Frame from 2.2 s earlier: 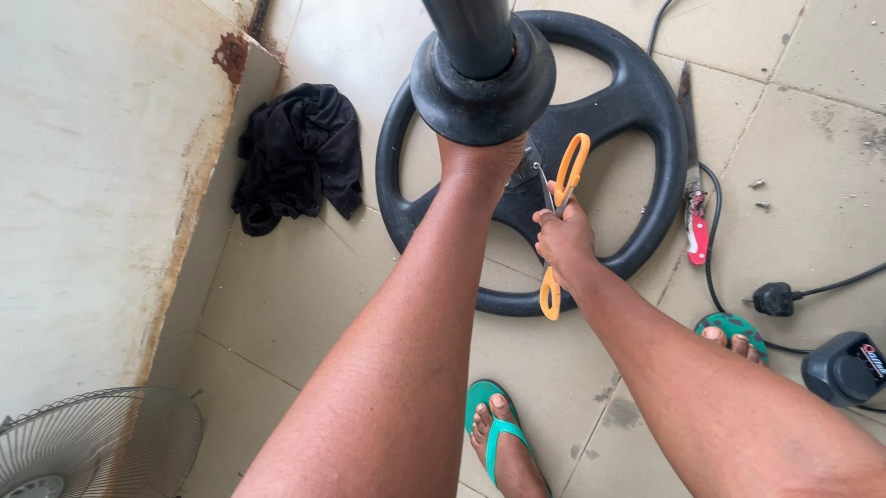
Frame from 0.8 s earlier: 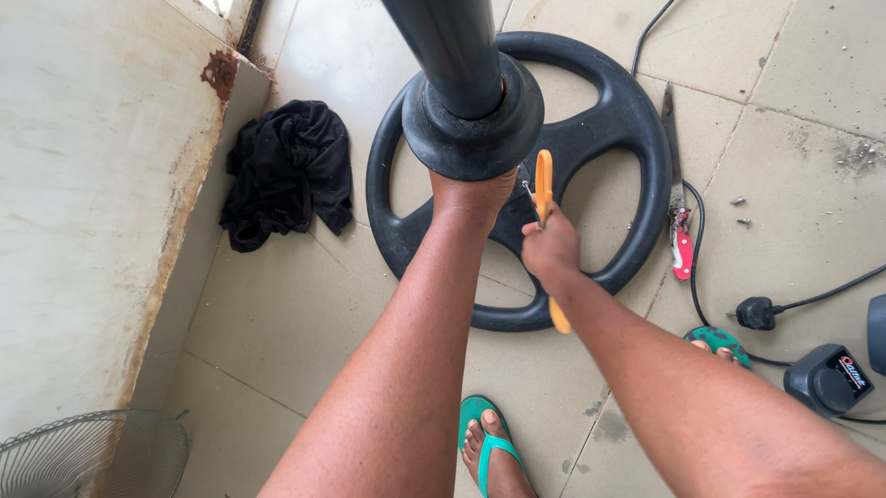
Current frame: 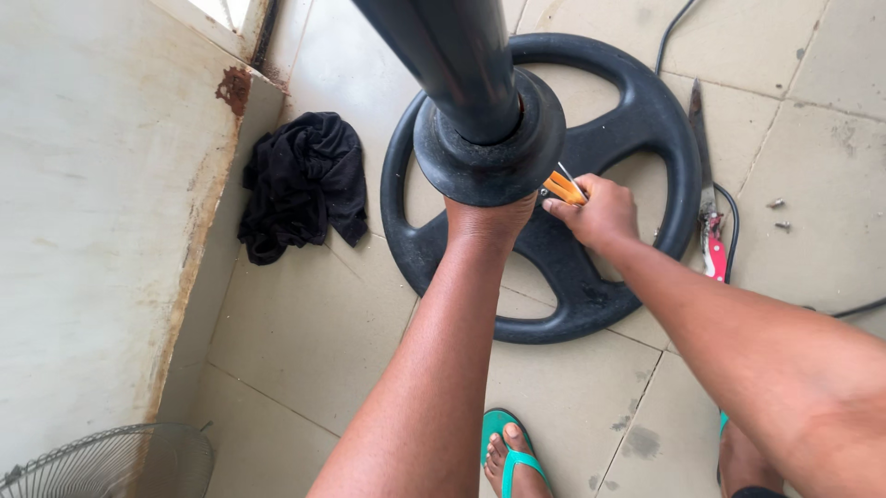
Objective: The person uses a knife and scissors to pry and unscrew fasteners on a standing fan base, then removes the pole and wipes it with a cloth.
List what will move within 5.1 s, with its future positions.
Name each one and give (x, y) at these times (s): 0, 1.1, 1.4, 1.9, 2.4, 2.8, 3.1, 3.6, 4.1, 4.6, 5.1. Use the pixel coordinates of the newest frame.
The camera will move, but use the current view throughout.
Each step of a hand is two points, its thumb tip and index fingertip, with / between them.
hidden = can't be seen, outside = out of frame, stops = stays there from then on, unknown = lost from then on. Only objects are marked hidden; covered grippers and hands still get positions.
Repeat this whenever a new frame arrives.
orange-handled scissors: (568, 191) (554, 186) (555, 187) (553, 187) (550, 180) (536, 176) (540, 169) (537, 183) (533, 171) (532, 167) (531, 174)
black plastic pole collar: (489, 144) (479, 141) (482, 142) (477, 144) (491, 161) (489, 153) (493, 153) (488, 150) (492, 157) (479, 132) (459, 128)
left hand: (528, 156)/(519, 133) (529, 164)/(518, 140) (529, 159)/(521, 138) (531, 160)/(524, 141) (536, 156)/(499, 133) (534, 216)/(497, 157) (490, 165)/(475, 152) (481, 159)/(453, 148) (461, 184)/(459, 161) (426, 180)/(435, 146) (453, 181)/(429, 149)
right hand: (542, 205)/(564, 193) (533, 195)/(547, 195) (539, 190)/(543, 177) (542, 193)/(539, 182) (544, 185)/(534, 174) (534, 198)/(532, 173) (527, 187)/(543, 176) (528, 189)/(540, 181) (516, 182)/(534, 170) (521, 183)/(533, 182) (513, 182)/(521, 184)

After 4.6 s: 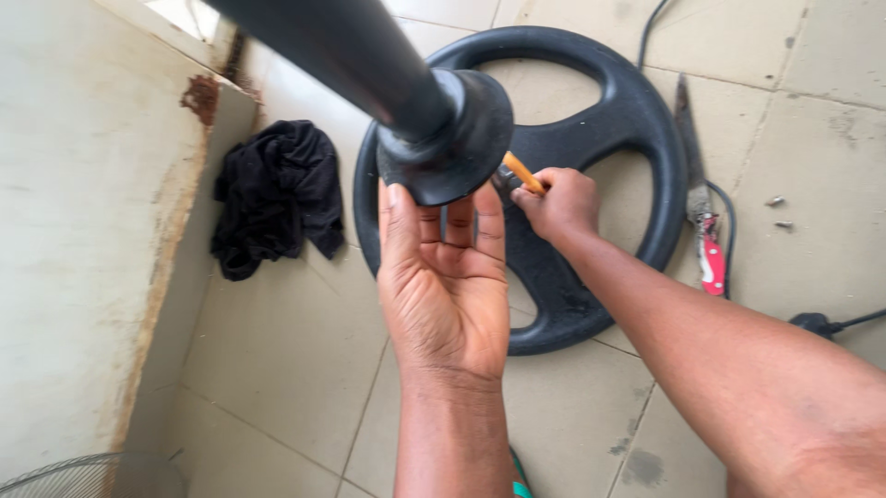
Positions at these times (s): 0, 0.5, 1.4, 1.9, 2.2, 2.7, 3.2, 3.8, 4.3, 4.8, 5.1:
orange-handled scissors: (526, 177) (524, 185) (507, 175) (515, 182) (522, 190) (516, 174) (518, 180) (521, 177) (521, 191) (520, 188) (730, 174)
black plastic pole collar: (447, 141) (426, 137) (433, 142) (441, 137) (443, 133) (442, 134) (440, 133) (443, 131) (444, 134) (447, 136) (458, 136)
left hand: (388, 193)/(403, 157) (418, 194)/(399, 161) (431, 194)/(408, 167) (438, 190)/(416, 160) (443, 194)/(415, 163) (446, 192)/(418, 161) (446, 191)/(420, 161) (449, 192)/(423, 161) (450, 190)/(429, 159) (455, 191)/(433, 160) (460, 191)/(438, 161)
right hand: (514, 194)/(528, 193) (505, 194)/(514, 195) (530, 172)/(523, 198) (505, 185)/(521, 183) (512, 180)/(516, 182) (514, 186)/(529, 192) (511, 190)/(520, 187) (500, 184)/(529, 188) (513, 193)/(511, 175) (510, 171)/(515, 161) (708, 151)/(721, 145)

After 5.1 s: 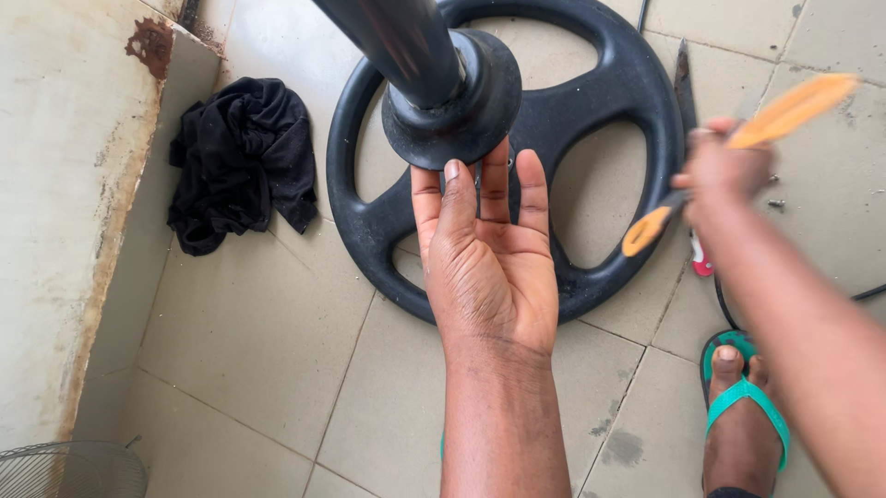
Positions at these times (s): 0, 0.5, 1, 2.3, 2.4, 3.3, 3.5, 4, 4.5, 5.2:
orange-handled scissors: (720, 159) (780, 220) (678, 180) (516, 170) (519, 173) (482, 183) (493, 192) (514, 176) (533, 173) (519, 222)
round black fan base: (507, 156) (507, 156) (507, 156) (507, 156) (507, 156) (507, 156) (507, 156) (507, 156) (472, 172) (479, 174)
dark grey fan pole: (395, 44) (395, 44) (395, 44) (395, 44) (395, 44) (395, 44) (395, 44) (358, 104) (295, 108) (307, 108)
black plastic pole collar: (453, 105) (448, 107) (449, 109) (434, 112) (434, 114) (335, 104) (360, 108) (379, 102) (325, 128) (387, 112)
left hand: (455, 166)/(429, 134) (465, 167)/(441, 138) (456, 168)/(425, 139) (426, 170)/(403, 140) (428, 172)/(401, 144) (371, 142)/(313, 104) (384, 122)/(319, 82) (427, 78)/(337, 86) (384, 58)/(297, 116) (441, 108)/(359, 99)
right hand: (700, 136)/(712, 129) (770, 189)/(778, 195) (639, 157)/(652, 163) (486, 195)/(455, 176) (488, 193)/(459, 174) (493, 198)/(487, 196) (497, 202)/(492, 194) (504, 204)/(515, 201) (520, 177)/(517, 166) (509, 235)/(502, 235)

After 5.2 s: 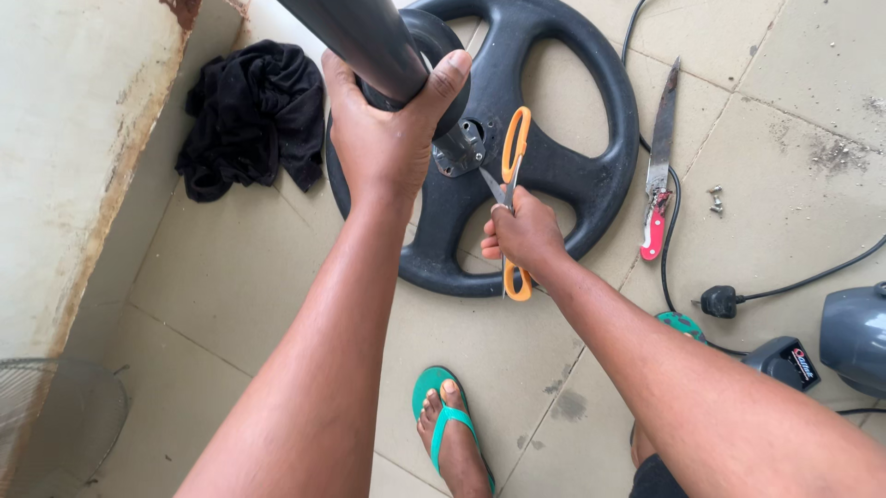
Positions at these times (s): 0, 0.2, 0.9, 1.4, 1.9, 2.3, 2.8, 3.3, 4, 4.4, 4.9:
orange-handled scissors: (509, 196) (511, 191) (504, 193) (504, 191) (506, 184) (509, 179) (527, 146) (555, 165) (490, 155) (514, 170) (521, 198)
dark grey fan pole: (363, 41) (367, 45) (372, 51) (371, 51) (350, 37) (346, 45) (355, 53) (360, 61) (379, 62) (360, 51) (338, 45)
black plastic pole collar: (415, 66) (419, 88) (419, 97) (417, 100) (421, 98) (422, 98) (427, 100) (423, 98) (437, 92) stops
left hand: (465, 68)/(389, 52) (470, 87)/(392, 60) (468, 106)/(393, 74) (468, 109)/(391, 66) (467, 111)/(387, 71) (472, 115)/(390, 70) (472, 121)/(400, 78) (471, 117)/(398, 69) (474, 115)/(409, 75) (473, 115)/(411, 78) (473, 117)/(406, 82)
right hand: (499, 206)/(492, 207) (499, 205)/(502, 187) (498, 206)/(495, 191) (499, 207)/(497, 198) (503, 200)/(500, 196) (510, 202)/(495, 170) (545, 168)/(518, 155) (516, 189)/(528, 186) (485, 169)/(482, 169) (500, 185)/(498, 186) (516, 220)/(509, 219)

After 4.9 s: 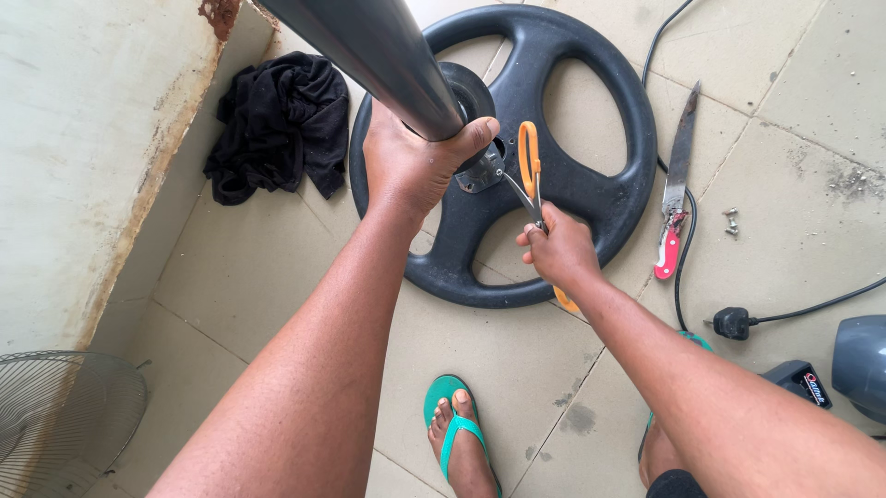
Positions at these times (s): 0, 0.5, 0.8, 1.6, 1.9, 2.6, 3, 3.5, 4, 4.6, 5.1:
orange-handled scissors: (536, 208) (530, 205) (527, 201) (537, 170) (539, 134) (528, 208) (519, 209) (522, 209) (522, 207) (517, 207) (528, 175)
dark grey fan pole: (367, 58) (368, 63) (366, 59) (374, 68) (364, 67) (357, 59) (346, 61) (356, 68) (363, 69) (366, 70) (376, 74)
left hand: (495, 131)/(429, 94) (491, 129)/(422, 91) (489, 130)/(421, 93) (491, 136)/(425, 95) (497, 135)/(429, 100) (494, 135)/(429, 105) (492, 141)/(440, 122) (489, 140)/(424, 109) stops
right hand: (530, 229)/(523, 228) (529, 227)/(522, 215) (526, 226)/(519, 220) (558, 199)/(538, 185) (579, 139)/(548, 138) (513, 222)/(512, 197) (508, 224)/(507, 200) (511, 227)/(511, 202) (511, 225)/(513, 199) (503, 222)/(506, 203) (551, 200)/(527, 175)

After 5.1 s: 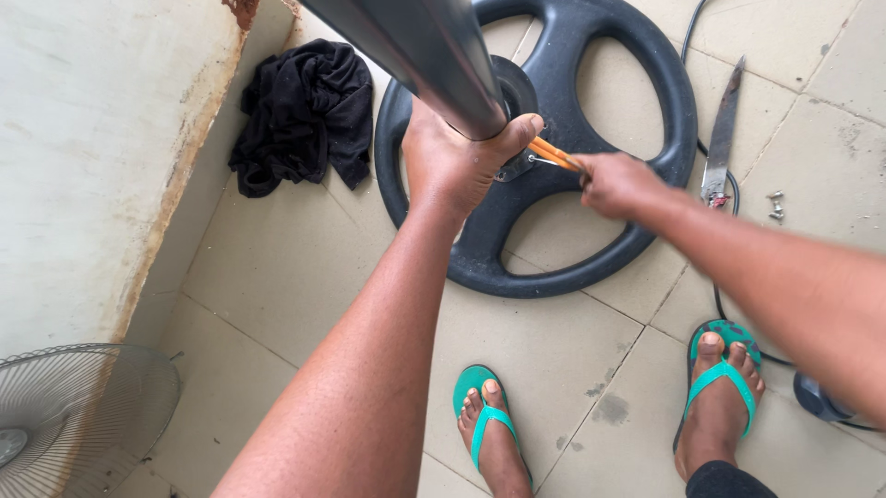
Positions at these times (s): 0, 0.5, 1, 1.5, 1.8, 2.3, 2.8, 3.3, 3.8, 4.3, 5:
orange-handled scissors: (565, 162) (555, 174) (591, 155) (584, 143) (602, 154) (569, 196) (566, 199) (555, 162) (569, 122) (555, 136) (545, 131)
dark grey fan pole: (418, 58) (409, 55) (443, 62) (421, 60) (421, 55) (403, 53) (414, 59) (410, 57) (425, 61) (463, 72) (403, 55)
black plastic pole collar: (496, 100) (497, 98) (507, 99) (506, 104) (505, 101) (502, 99) (503, 102) (503, 96) (503, 97) (514, 82) (499, 80)
left hand: (538, 128)/(468, 95) (538, 123)/(464, 92) (540, 129)/(468, 86) (548, 132)/(478, 93) (544, 131)/(476, 95) (543, 126)/(476, 99) (544, 128)/(469, 93) (544, 127)/(476, 98) (543, 128)/(479, 99) (546, 105)/(472, 73) (536, 100)/(485, 100)
right hand: (590, 189)/(564, 162) (564, 198)/(555, 176) (604, 166)/(566, 155) (575, 146)/(568, 148) (594, 162)/(578, 158) (553, 189)/(545, 193) (550, 194)/(545, 197) (566, 183)/(563, 184) (574, 153)/(576, 137) (532, 163)/(543, 159) (529, 161)/(536, 160)

